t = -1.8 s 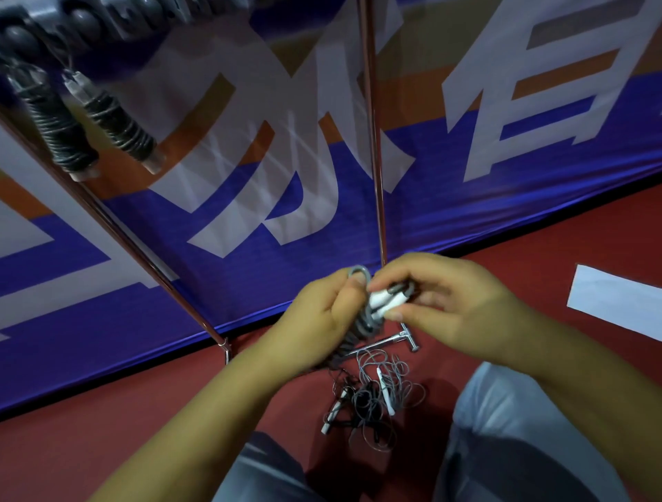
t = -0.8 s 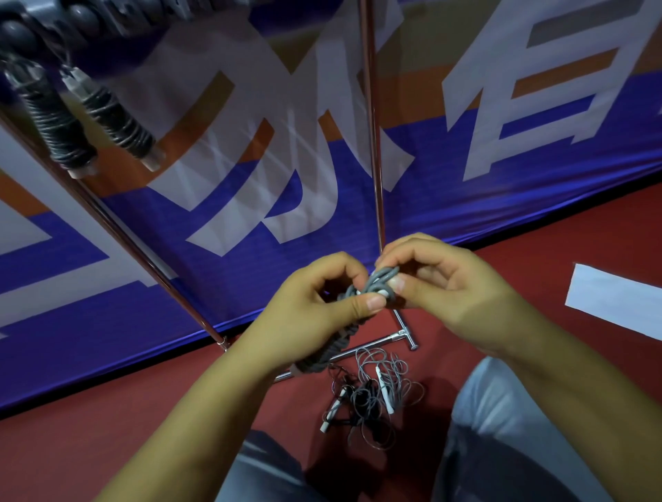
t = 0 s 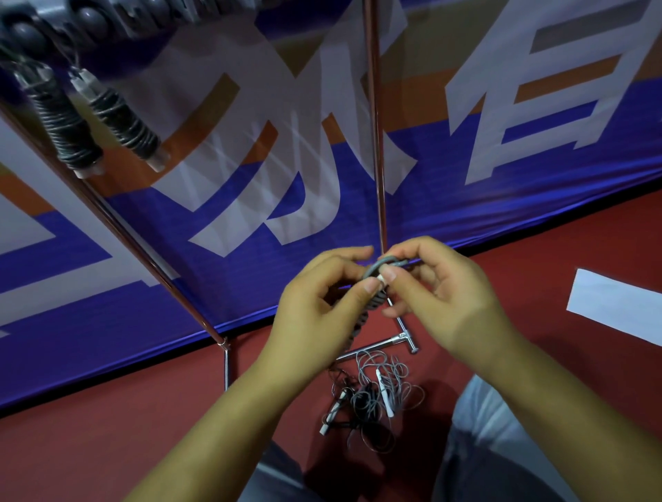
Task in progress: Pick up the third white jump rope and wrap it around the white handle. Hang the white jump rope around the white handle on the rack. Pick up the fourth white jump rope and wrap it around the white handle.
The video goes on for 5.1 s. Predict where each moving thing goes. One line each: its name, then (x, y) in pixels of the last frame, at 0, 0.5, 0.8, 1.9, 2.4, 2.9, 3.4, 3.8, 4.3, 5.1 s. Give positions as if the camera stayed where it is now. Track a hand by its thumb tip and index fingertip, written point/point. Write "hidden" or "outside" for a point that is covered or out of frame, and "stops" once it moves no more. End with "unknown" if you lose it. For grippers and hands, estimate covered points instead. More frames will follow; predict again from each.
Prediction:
gray jump rope with white handles: (367, 308) (343, 336) (360, 323) (183, 121) (132, 72) (157, 85) stops
gray jump rope with white handles: (386, 390) (386, 390) (386, 390) (386, 390) (386, 390) (386, 390) (386, 390) (386, 390) (386, 390) (384, 374)
left hand: (377, 281)/(377, 284) (362, 279)/(371, 288) (363, 268)/(354, 264) (147, 42)/(140, 50) outside/(104, 12) (120, 22)/(127, 28) (265, 235)/(249, 221) (331, 364)/(318, 354) (343, 398)/(334, 393) (355, 384)/(347, 381)
right hand: (380, 267)/(381, 265) (371, 271)/(368, 270) (367, 258)/(349, 249) (170, 57)/(174, 49) (122, 4)/(123, 4) (136, 25)/(146, 27) (269, 225)/(273, 187) (359, 359)/(362, 333) (376, 400)/(380, 389) (371, 385)/(372, 387)

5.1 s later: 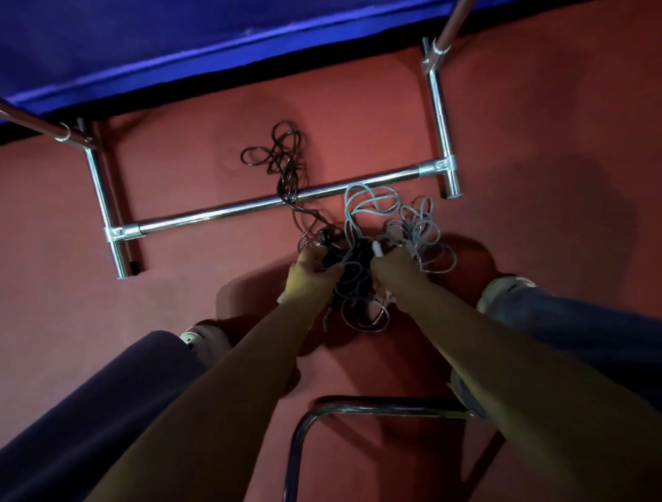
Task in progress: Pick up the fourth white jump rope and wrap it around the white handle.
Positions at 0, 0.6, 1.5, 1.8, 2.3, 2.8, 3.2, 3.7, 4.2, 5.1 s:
left hand: (345, 263)/(331, 250) (407, 356)/(445, 378) unknown

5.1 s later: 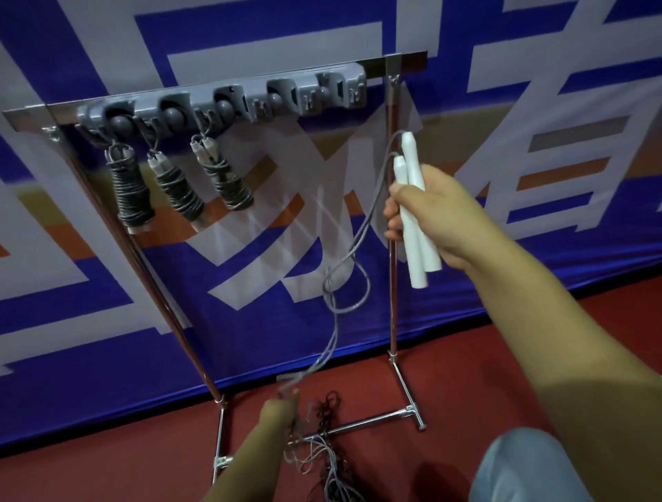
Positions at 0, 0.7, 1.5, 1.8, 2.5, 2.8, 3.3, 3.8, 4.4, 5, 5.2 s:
gray jump rope with white handles: (405, 223) (375, 250) (382, 277) (387, 284) (376, 258) (390, 273) (393, 270) (402, 248) (420, 249) (415, 261) (414, 263)
left hand: (304, 396)/(298, 409) (338, 250)/(328, 189) (344, 198)/(369, 171) (353, 224)/(375, 191) (360, 219)/(371, 223) (361, 224)/(365, 255) (350, 273)/(345, 283) (388, 293)/(382, 304) (398, 293)/(381, 296) (411, 324)/(422, 356) (402, 353)/(417, 362)
right hand: (391, 187)/(386, 186) (340, 229)/(334, 230) (363, 262)/(342, 263) (368, 255)/(342, 255) (362, 245)/(355, 244) (375, 238)/(372, 238) (390, 217)/(386, 223) (395, 214)/(387, 210) (400, 209)/(397, 233) (403, 209)/(399, 228) (395, 215)/(396, 230)

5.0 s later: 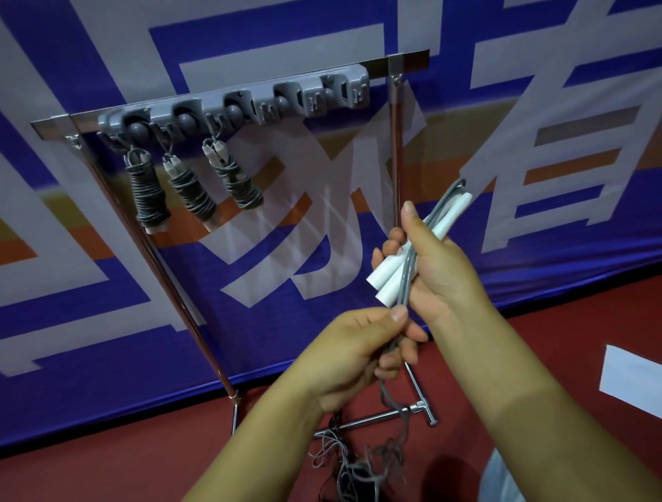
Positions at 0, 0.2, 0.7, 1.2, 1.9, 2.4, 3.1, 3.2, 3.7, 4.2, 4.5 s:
gray jump rope with white handles: (416, 252) (416, 254) (399, 270) (401, 272) (407, 254) (410, 249) (411, 256) (402, 262) (387, 276) (385, 290) (384, 284)
left hand: (412, 311)/(424, 341) (405, 340)/(420, 347) (367, 326)/(365, 318) (355, 311)/(358, 322) unknown
right hand: (404, 203)/(401, 221) (396, 208)/(398, 223) (368, 236)/(379, 254) (370, 250)/(376, 262) (383, 232)/(388, 241) (388, 218)/(384, 234) (401, 221)/(392, 233) (397, 222)/(388, 236) (382, 237)/(357, 255) (379, 251)/(358, 256) (365, 259)/(441, 225)

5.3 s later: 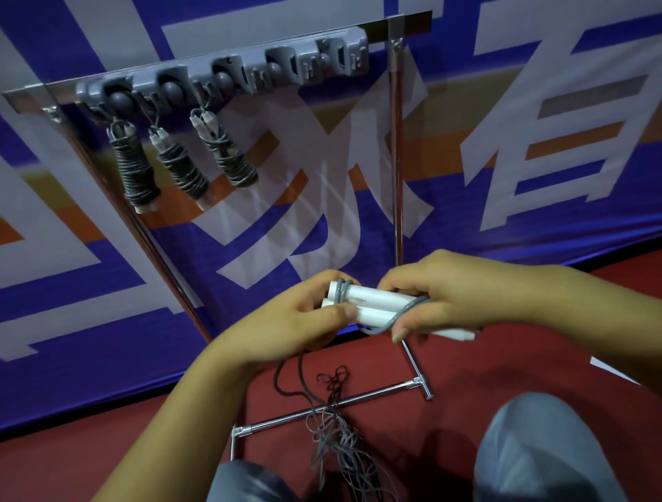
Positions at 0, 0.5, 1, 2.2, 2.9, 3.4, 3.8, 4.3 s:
gray jump rope with white handles: (390, 311) (391, 302) (398, 284) (394, 324) (383, 298) (383, 305) (386, 306) (391, 302)
left hand: (357, 309)/(361, 302) (344, 291)/(358, 273) (320, 318)/(337, 302) (340, 304)/(328, 309) (356, 276)/(390, 277) (371, 317)/(362, 318) (337, 323)/(340, 316) (326, 305)/(323, 305)
right hand: (382, 336)/(374, 313) (388, 308)/(369, 281) (434, 285)/(385, 257) (375, 329)/(366, 329) (373, 304)/(357, 245) (371, 315)/(363, 246) (386, 308)/(373, 272) (404, 299)/(367, 268)

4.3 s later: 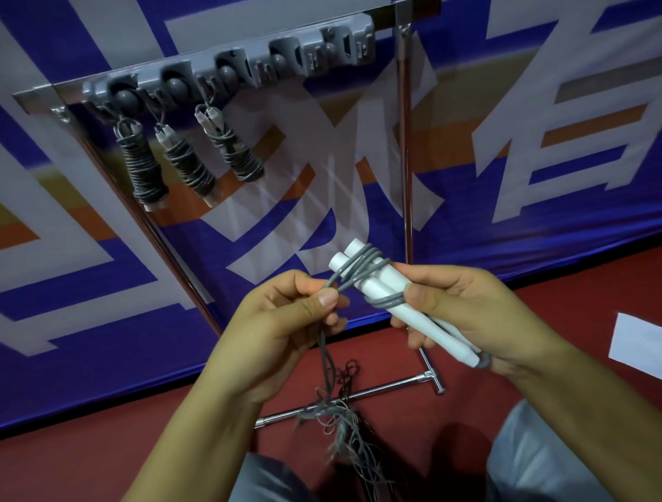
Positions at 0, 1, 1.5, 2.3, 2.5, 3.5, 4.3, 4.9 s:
gray jump rope with white handles: (400, 299) (409, 400) (400, 357) (388, 305) (384, 302) (381, 282) (377, 302) (365, 279)
left hand: (333, 302)/(331, 303) (378, 351)/(382, 339) (366, 313)/(348, 316) (354, 285)/(395, 301) (375, 311)/(388, 315) (340, 280)/(341, 283) (368, 330)/(361, 250) (373, 300)/(348, 262)
right hand: (414, 297)/(375, 264) (411, 398)/(358, 379) (383, 363)/(391, 351) (370, 304)/(359, 243) (369, 303)/(353, 257) (392, 280)/(376, 243) (391, 290)/(351, 302) (370, 318)/(375, 255)

